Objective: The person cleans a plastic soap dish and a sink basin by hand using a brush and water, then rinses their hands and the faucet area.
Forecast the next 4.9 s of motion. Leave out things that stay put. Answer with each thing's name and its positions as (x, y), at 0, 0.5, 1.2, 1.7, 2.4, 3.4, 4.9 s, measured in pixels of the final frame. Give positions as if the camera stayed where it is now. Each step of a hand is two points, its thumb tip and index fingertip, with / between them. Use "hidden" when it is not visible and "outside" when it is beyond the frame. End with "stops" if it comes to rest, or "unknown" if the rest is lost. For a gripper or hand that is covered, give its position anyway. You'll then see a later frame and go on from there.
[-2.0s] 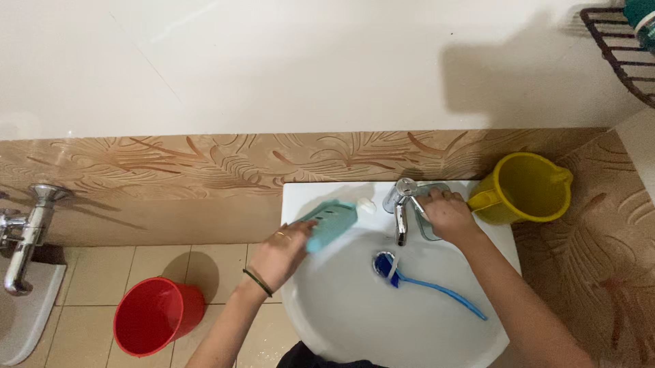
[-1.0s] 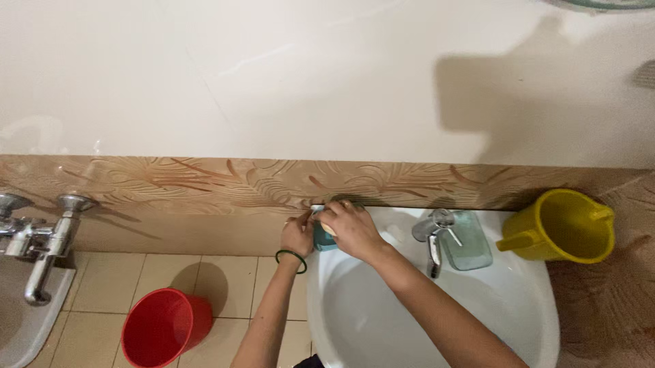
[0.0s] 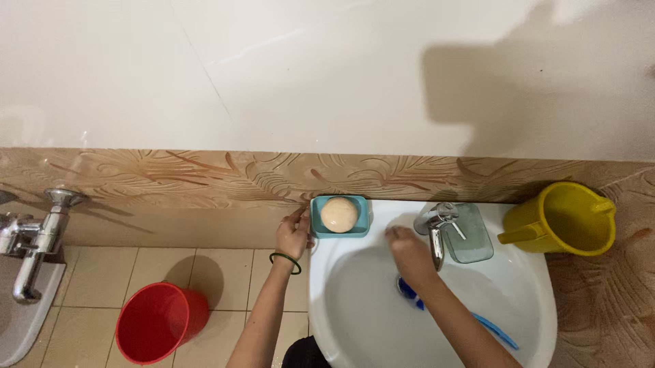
translucent soap dish lid: (469, 234) (469, 234) (469, 234) (463, 225) (401, 289) (393, 292) (406, 290)
small white soap sliver: (390, 233) (357, 210) stops
left hand: (307, 212)/(307, 208) (306, 224)/(307, 217) (362, 260)/(365, 253) (377, 277)/(378, 271) (415, 291)/(388, 262) (378, 273)/(407, 287) (383, 283)/(383, 269)
right hand: (397, 241)/(389, 229) (365, 206)/(359, 200) (399, 262)/(397, 265) (431, 230)/(436, 232) (410, 257)/(410, 263) (395, 253)/(398, 263) (413, 277)/(409, 276)

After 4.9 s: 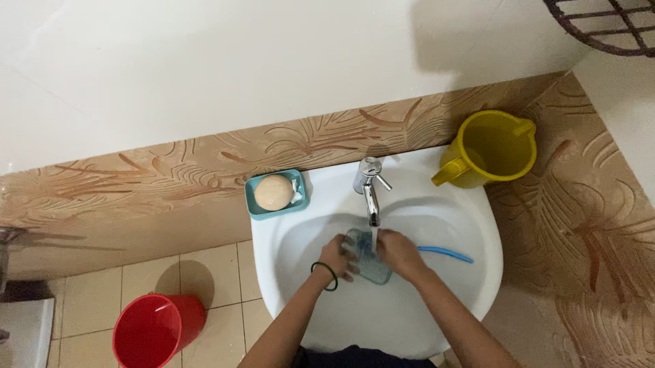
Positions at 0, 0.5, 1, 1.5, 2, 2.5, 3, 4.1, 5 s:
translucent soap dish lid: (368, 257) (353, 247) (352, 246) (287, 189) (281, 192) (293, 189) (281, 188) (276, 190) (276, 190)
blue scrub brush: (430, 249) (430, 249) (430, 249) (407, 264) (402, 281) (356, 287) (355, 270) (362, 249) (390, 267)
left hand: (351, 255)/(352, 241) (339, 248)/(335, 237) (371, 263)/(342, 224) (282, 221)/(285, 168) (283, 215)/(272, 173) (294, 219)/(293, 174) (293, 228)/(280, 179) (374, 232)/(378, 236) (315, 280)/(311, 262)
right hand: (378, 242)/(376, 242) (372, 237)/(364, 239) (370, 233)/(365, 256) (394, 267)/(378, 250) (385, 270)/(382, 245) (348, 282)/(344, 264) (353, 273)/(335, 261) (383, 241)/(388, 242) (355, 262)/(366, 245)

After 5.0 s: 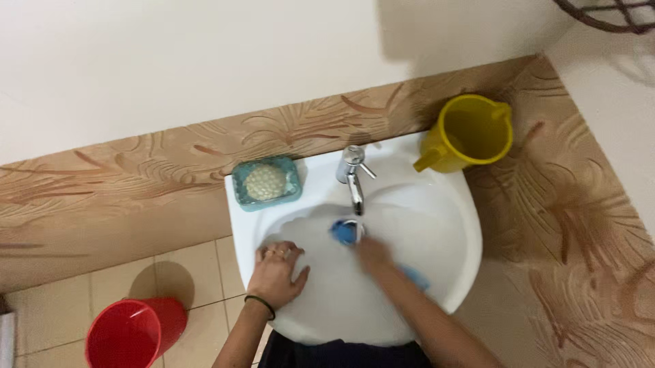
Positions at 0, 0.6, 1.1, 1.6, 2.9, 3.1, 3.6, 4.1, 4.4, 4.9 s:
blue scrub brush: (379, 254) (346, 253) (368, 241) (335, 233) (307, 246) (307, 246) (307, 246) (348, 209) (397, 272) (391, 258)
left hand: (305, 270)/(300, 252) (297, 262)/(297, 250) (274, 279)/(256, 240) (295, 302)/(298, 296) (261, 238)/(272, 231) (253, 237)/(263, 231) (258, 240)/(267, 233) (307, 238)/(313, 233) (363, 213)/(368, 213) (355, 212)/(348, 221)
right hand: (344, 251)/(354, 234) (312, 250)/(327, 234) (332, 237)/(349, 219) (338, 241)/(348, 226) (361, 215)/(343, 217) (303, 250)/(293, 269) (370, 212)/(352, 215) (353, 227)/(354, 220) (354, 234)/(356, 225) (354, 242)/(351, 230)

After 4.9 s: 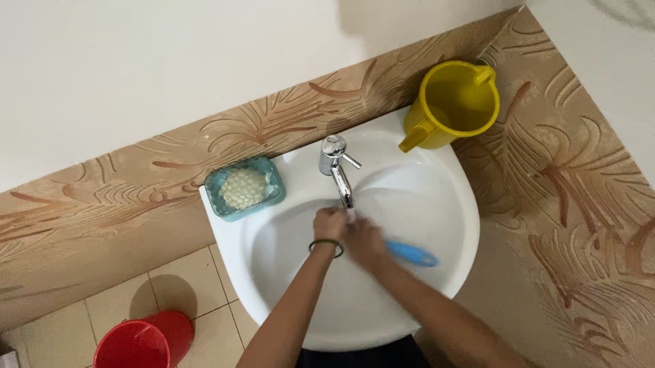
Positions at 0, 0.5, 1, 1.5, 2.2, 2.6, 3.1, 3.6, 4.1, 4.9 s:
teal plastic soap dish: (245, 190) (245, 190) (245, 190) (245, 190) (245, 190) (245, 190) (245, 190) (240, 213) (207, 253) (249, 198)
translucent soap dish lid: (245, 187) (245, 187) (245, 187) (245, 187) (245, 187) (245, 187) (245, 187) (239, 211) (205, 250) (248, 194)
round beige soap bar: (244, 188) (244, 188) (244, 188) (244, 188) (244, 188) (244, 188) (244, 188) (238, 211) (204, 251) (246, 195)
blue scrub brush: (394, 248) (380, 242) (485, 308) (530, 279) (372, 250) (354, 242) stops
left hand: (350, 208)/(344, 218) (313, 258)/(303, 244) (306, 288)/(297, 264) (300, 284)/(295, 263) (297, 282)/(298, 264) (300, 281)/(299, 264) (264, 246)/(232, 243) (235, 209)/(230, 208) (196, 254)/(200, 249) (241, 197)/(232, 203)
right hand: (354, 237)/(349, 225) (335, 242)/(334, 230) (425, 302)/(407, 285) (459, 246)/(470, 224) (331, 250)/(336, 225) (366, 208)/(353, 214) (345, 199)/(322, 205) (365, 213)/(345, 213) (348, 209)/(331, 207) (360, 201)/(333, 202)

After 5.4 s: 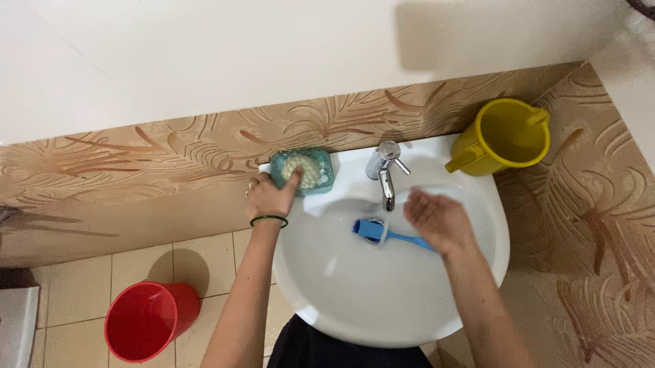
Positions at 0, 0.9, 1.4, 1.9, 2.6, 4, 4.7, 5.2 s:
blue scrub brush: (397, 236) (397, 236) (397, 236) (397, 236) (397, 236) (397, 236) (397, 236) (394, 253)
left hand: (301, 172)/(264, 177) (365, 206)/(362, 160) (369, 204)/(355, 162) (371, 203)/(354, 160) (360, 232)/(351, 203) (403, 163)/(391, 155) (404, 172)/(380, 144) (394, 189)/(359, 157)
right hand: (431, 193)/(413, 189) (424, 167)/(415, 152) (416, 167)/(410, 156) (415, 165)/(409, 156) (405, 218)/(397, 219) (402, 224)/(381, 226) (428, 196)/(415, 200) (357, 251)/(357, 231)

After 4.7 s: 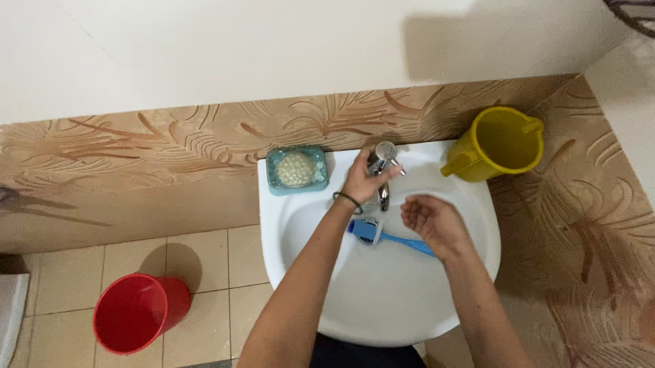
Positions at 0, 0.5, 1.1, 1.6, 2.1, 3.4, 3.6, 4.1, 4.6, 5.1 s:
blue scrub brush: (394, 239) (385, 253) (399, 292) (402, 276) (402, 276) (402, 276) (402, 276) (402, 276) (422, 240) (450, 264)
left hand: (399, 173)/(378, 145) (389, 190)/(356, 157) (378, 231)/(378, 227) (345, 212)/(345, 181) (370, 233)/(378, 217) (343, 214)/(346, 221) (344, 213)/(349, 221) (397, 208)/(391, 217) (312, 262)/(307, 250) (313, 260)/(315, 251)
right hand: (422, 198)/(409, 202) (351, 251)/(352, 231) (363, 237)/(373, 231) (402, 206)/(384, 208) (407, 203)/(386, 202) (355, 204)/(350, 205) (350, 199)/(352, 213) (388, 232)/(403, 214) (380, 250)/(366, 230) (406, 243)/(418, 215)

